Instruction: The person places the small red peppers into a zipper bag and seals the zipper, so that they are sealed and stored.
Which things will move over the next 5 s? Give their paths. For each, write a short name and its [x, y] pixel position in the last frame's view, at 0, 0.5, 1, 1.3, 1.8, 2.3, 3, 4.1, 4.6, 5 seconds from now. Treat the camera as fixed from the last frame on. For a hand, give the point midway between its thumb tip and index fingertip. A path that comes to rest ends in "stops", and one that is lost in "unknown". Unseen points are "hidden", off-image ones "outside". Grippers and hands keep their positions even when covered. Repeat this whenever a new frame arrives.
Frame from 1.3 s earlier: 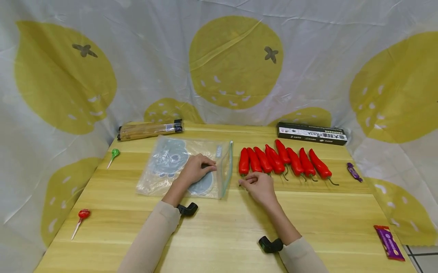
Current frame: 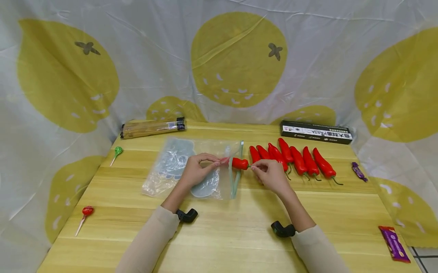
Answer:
small red pepper: [235, 163] [224, 162] [223, 163] [219, 164] stops
small red pepper: [255, 155] [255, 155] [255, 155] [255, 155] [255, 155] [255, 155] [255, 161] [243, 169] [223, 172] [219, 171]
right hand: [247, 169] [244, 155] [244, 155] [243, 155] [237, 154] [237, 155] [260, 178] [262, 178] [238, 175] [243, 167]

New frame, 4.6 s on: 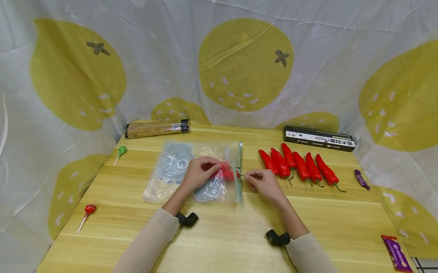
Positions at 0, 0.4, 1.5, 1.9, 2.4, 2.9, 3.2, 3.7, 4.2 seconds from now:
small red pepper: [227, 174] [222, 174] [216, 177] stops
small red pepper: [268, 162] [268, 162] [268, 162] [268, 162] [268, 164] [262, 166] [262, 166] [249, 162] [231, 160]
right hand: [241, 178] [247, 170] [245, 167] [272, 178] [271, 181] [271, 181] [274, 178] [261, 172] [244, 164]

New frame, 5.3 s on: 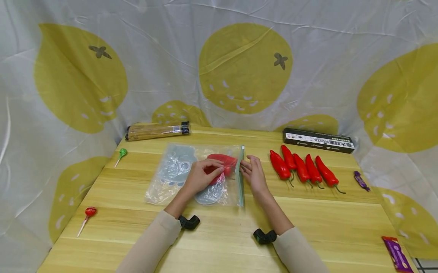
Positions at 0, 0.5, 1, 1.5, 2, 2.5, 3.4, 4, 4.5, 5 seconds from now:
small red pepper: [280, 165] [280, 165] [280, 165] [280, 165] [276, 164] [252, 182] [223, 192] [219, 192] [211, 192] [211, 192]
right hand: [246, 157] [257, 160] [284, 177] [284, 184] [288, 181] [270, 189] [253, 177] [250, 185] [246, 181] [285, 181]

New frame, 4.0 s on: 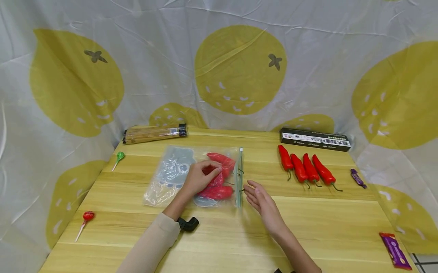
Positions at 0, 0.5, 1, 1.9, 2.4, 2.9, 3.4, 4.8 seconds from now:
small red pepper: [285, 158] [285, 158] [285, 158] [283, 158] [277, 154] [255, 169] [232, 171] [218, 174]
left hand: [217, 169] [217, 169] [217, 169] [216, 169] [216, 167] [209, 164] stops
right hand: [247, 185] [244, 181] [282, 180] [280, 175] [283, 171] [272, 179] [247, 177] [243, 170]

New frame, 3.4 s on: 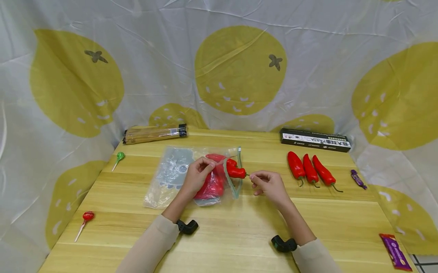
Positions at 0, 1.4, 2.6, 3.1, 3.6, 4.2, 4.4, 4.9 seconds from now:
small red pepper: [231, 171] [218, 175] stops
small red pepper: [296, 165] [296, 165] [296, 165] [295, 165] [282, 163] [245, 168] [237, 168] [223, 164]
right hand: [246, 178] [242, 170] [297, 180] [298, 183] [295, 179] [264, 178] [255, 176] [240, 169]

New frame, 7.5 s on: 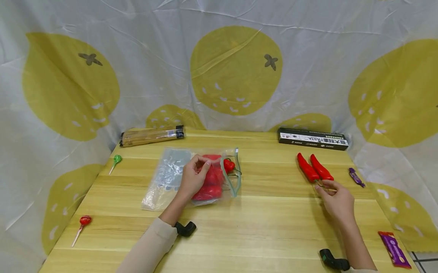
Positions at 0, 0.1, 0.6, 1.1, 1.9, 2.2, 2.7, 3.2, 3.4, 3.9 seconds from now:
small red pepper: [307, 168] [308, 168] [299, 169] [256, 170] [217, 166] stops
right hand: [315, 184] [313, 185] [315, 183] [277, 179] [237, 171] [243, 165] [248, 164] [240, 160] [246, 161] [294, 174]

